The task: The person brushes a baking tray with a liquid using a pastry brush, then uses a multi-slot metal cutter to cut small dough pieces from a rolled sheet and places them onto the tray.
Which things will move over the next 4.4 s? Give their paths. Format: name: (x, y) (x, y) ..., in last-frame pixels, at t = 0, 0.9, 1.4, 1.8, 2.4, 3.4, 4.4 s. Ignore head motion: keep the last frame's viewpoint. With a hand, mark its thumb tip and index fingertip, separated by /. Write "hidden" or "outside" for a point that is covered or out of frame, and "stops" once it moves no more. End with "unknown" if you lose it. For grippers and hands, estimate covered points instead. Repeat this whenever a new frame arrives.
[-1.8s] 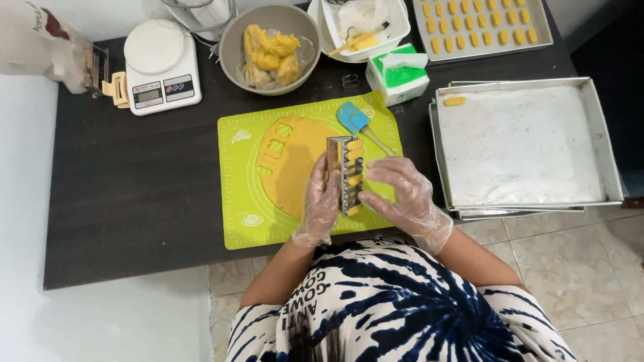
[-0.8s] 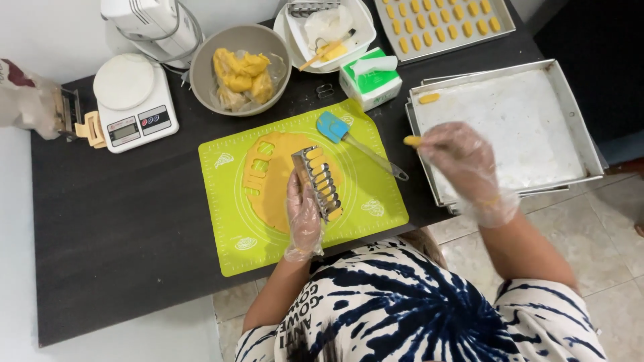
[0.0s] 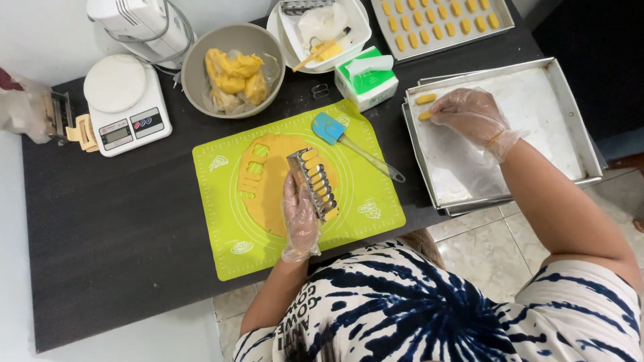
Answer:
multi-slot metal cutter: (313, 185) (335, 197) (348, 208) (345, 208) (341, 203) (327, 200) (326, 198)
small oblong yellow dough piece: (312, 163) (338, 175) (354, 191) (352, 188) (354, 183) (440, 132) (435, 131)
small oblong yellow dough piece: (309, 155) (337, 166) (354, 181) (352, 179) (356, 176) (328, 169) (328, 166)
small oblong yellow dough piece: (331, 214) (342, 232) (349, 246) (348, 244) hidden (335, 235) (335, 232)
left hand: (308, 190)/(300, 169) (326, 193)/(325, 168) (344, 205)/(345, 178) (342, 202)/(340, 178) (330, 202)/(325, 176) (316, 197)/(318, 178) (316, 195)/(315, 176)
right hand: (432, 121)/(431, 114) (390, 178)/(383, 144) (364, 182)/(352, 161) (360, 187)/(347, 158) (358, 195)/(353, 194) (447, 134)/(444, 130) (444, 133)/(437, 126)

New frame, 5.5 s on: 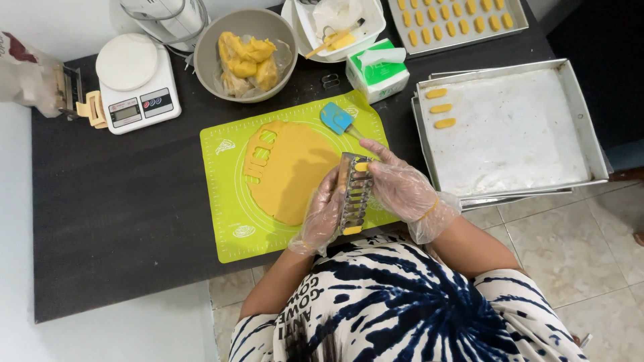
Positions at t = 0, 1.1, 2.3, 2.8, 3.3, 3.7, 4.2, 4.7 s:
multi-slot metal cutter: (353, 193) (348, 188) (339, 185) (340, 184) (340, 184) (339, 184) (339, 180) (331, 171)
small oblong yellow dough piece: (362, 167) (370, 166) (449, 138) stops
small oblong yellow dough piece: (351, 230) hidden (348, 220) (350, 219) (349, 219) (348, 219) (343, 217) (337, 205)
left hand: (349, 191)/(353, 164) (339, 186)/(334, 159) (332, 184)/(328, 158) (332, 183)/(329, 158) (333, 184)/(330, 159) (332, 183)/(328, 159) (327, 174)/(330, 153) (320, 166)/(319, 148)
right hand: (372, 168)/(362, 142) (371, 174)/(373, 166) (453, 140)/(454, 131) (457, 139)/(454, 132) (452, 147)/(448, 133) (450, 144)/(449, 135) (374, 193)/(362, 161) (344, 198)/(336, 168)

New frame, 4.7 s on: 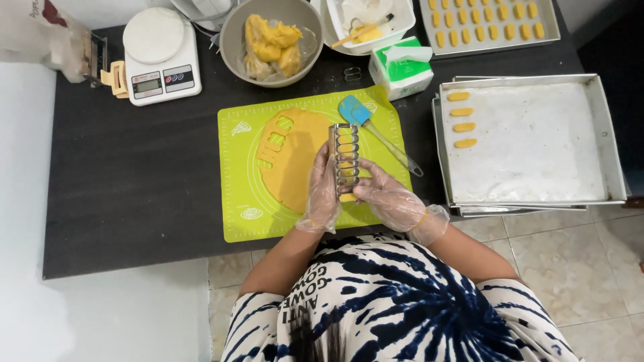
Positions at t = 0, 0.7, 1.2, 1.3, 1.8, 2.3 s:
left hand: (335, 156)/(336, 138) (333, 146)/(333, 130) (332, 151)/(335, 128) (333, 151)/(338, 131) (329, 155)/(331, 131) (335, 152)/(329, 126)
right hand: (356, 190)/(351, 160) (357, 182)/(343, 157) (358, 193)/(352, 145) (359, 193)/(354, 146) (361, 188)/(354, 148) (348, 201)/(354, 182)

